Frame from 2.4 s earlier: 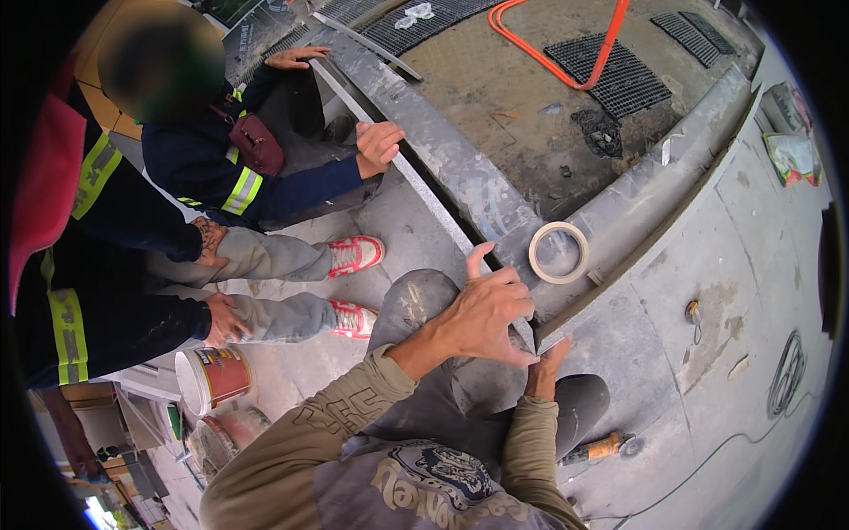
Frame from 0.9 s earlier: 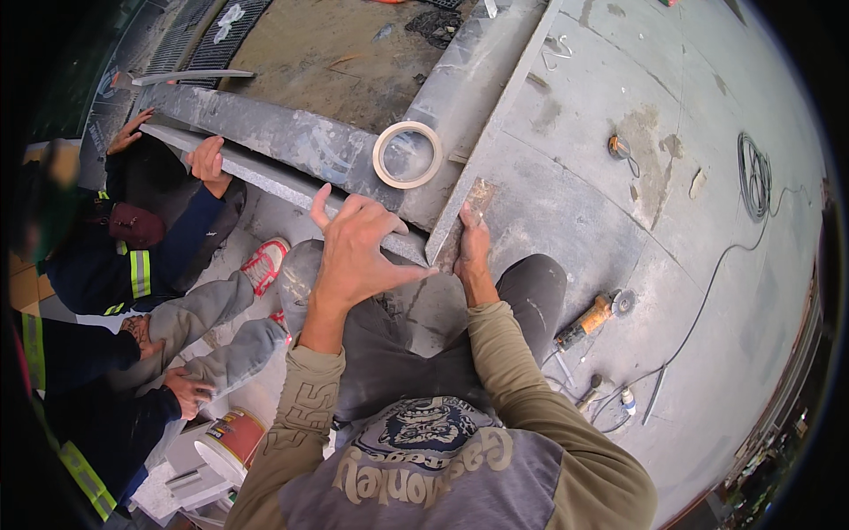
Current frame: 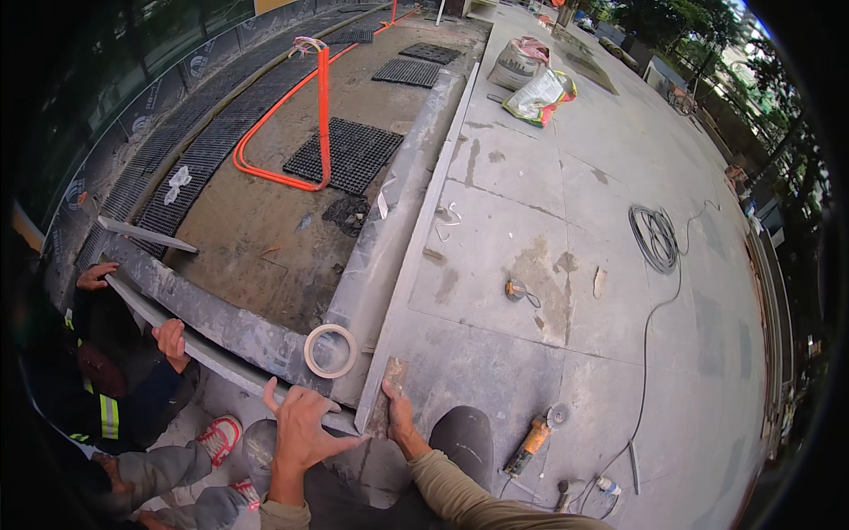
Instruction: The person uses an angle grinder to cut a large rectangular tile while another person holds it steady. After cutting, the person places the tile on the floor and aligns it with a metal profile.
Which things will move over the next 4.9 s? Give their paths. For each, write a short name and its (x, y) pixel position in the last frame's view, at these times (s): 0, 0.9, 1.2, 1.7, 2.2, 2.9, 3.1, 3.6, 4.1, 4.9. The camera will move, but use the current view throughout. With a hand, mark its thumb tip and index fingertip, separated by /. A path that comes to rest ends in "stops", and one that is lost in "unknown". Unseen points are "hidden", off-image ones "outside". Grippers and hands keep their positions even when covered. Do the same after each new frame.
gray stone tile with mitered end: (219, 360) (226, 371) (227, 371) (225, 371) (230, 377) (218, 376) (226, 372) (225, 372) (224, 373) (231, 377)
rusty L-shaped metal square: (391, 382) (389, 383) (391, 383) (386, 392) (386, 430) (390, 450) stops
left hand: (362, 437)/(334, 416) (363, 435)/(343, 415) (362, 433)/(342, 417) (348, 437)/(343, 417) (363, 432)/(341, 412) (353, 428)/(343, 409) (354, 426)/(345, 409) (341, 423)/(320, 405) stops
right hand: (384, 382)/(377, 383) (386, 377)/(377, 377) (385, 377)/(377, 376) (387, 377)/(377, 374) (388, 405)/(386, 404) (402, 394)/(396, 385) (420, 379)/(413, 364) (417, 379)/(410, 359) (392, 366)/(386, 364) (359, 368)/(384, 375)

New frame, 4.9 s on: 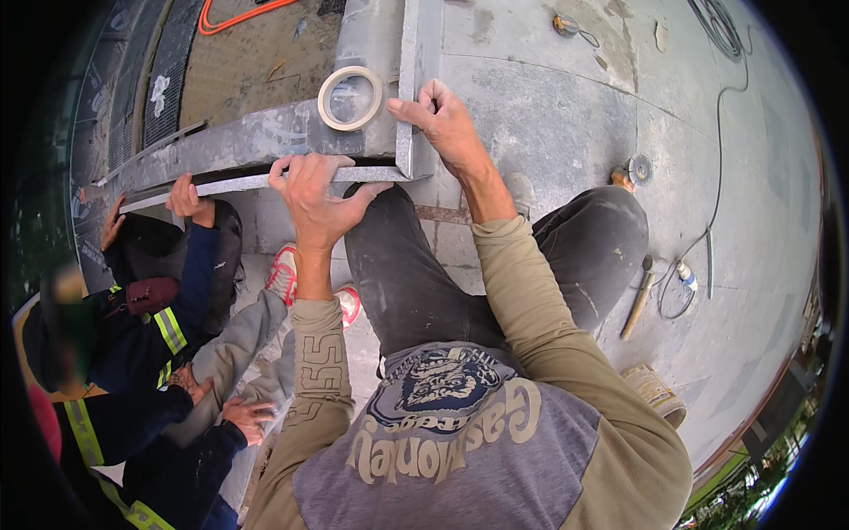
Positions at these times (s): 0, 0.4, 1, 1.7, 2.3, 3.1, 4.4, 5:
left hand: (382, 185)/(350, 167) (381, 186)/(349, 168) (385, 186)/(353, 167) (390, 188)/(350, 172) (398, 194)/(357, 178) (393, 195)/(351, 165) (401, 193)/(359, 148) (404, 186)/(361, 168)
right hand: (391, 106)/(426, 108) (390, 106)/(426, 109) (396, 104)/(434, 107) (400, 106)/(435, 109) (422, 103)/(441, 105) (411, 109)/(445, 115) (418, 108)/(442, 111) (435, 101)/(434, 88)

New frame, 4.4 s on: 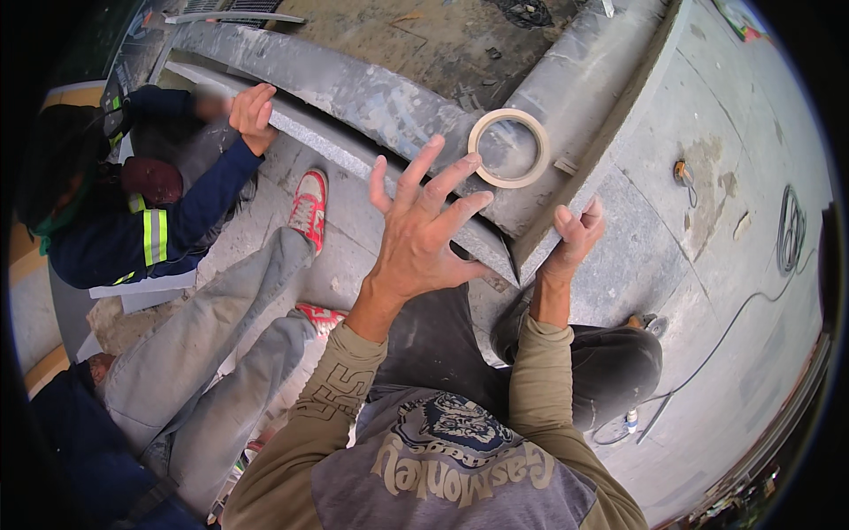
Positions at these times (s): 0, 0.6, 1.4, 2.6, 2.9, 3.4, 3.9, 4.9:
gray stone tile with mitered end: (332, 151) (322, 146) (309, 146) (326, 153) (329, 154) (323, 143) (336, 134) (345, 154)
left hand: (490, 265)/(487, 204) (498, 264)/(475, 224) (502, 259)/(480, 216) (474, 260)/(467, 233) (476, 262)/(468, 233) (487, 261)/(475, 231) (480, 251)/(471, 223) (482, 246)/(477, 207)
right hand: (559, 203)/(571, 216) (571, 201)/(573, 182) (568, 181)/(573, 197) (590, 147)/(580, 155) (590, 151)/(589, 144) (594, 143)/(590, 145) (592, 146)/(589, 133) (570, 284)/(571, 280)

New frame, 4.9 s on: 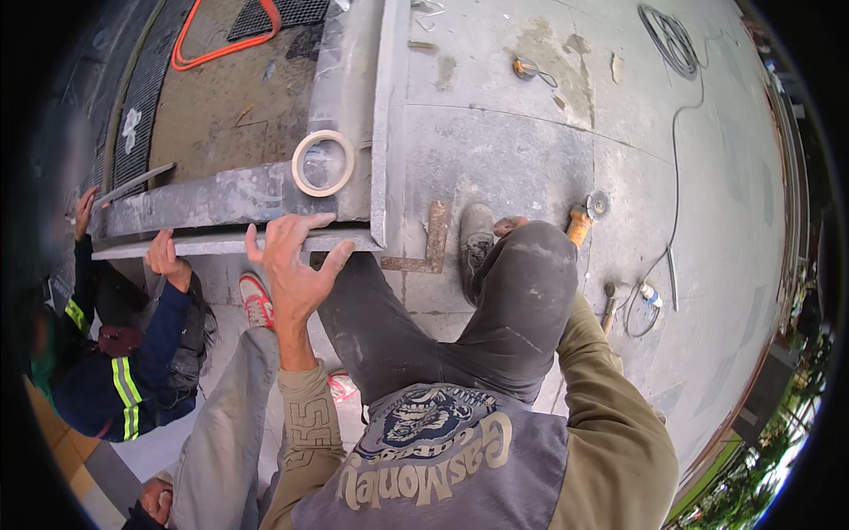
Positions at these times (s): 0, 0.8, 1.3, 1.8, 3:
gray stone tile with mitered end: (225, 245) (225, 241) (211, 253) stops
orange and black tape measure: (523, 68) (526, 62) (374, 25) (279, 254) (262, 57)
left hand: (351, 245)/(328, 221) (324, 226)/(319, 214) (300, 232)/(259, 222) (284, 255)/(285, 255) (244, 254)/(237, 264)
right hand: (499, 230)/(499, 227) (516, 75)/(529, 59) (393, 41)/(361, 48) (317, 256)/(264, 224) (269, 79)/(258, 68)

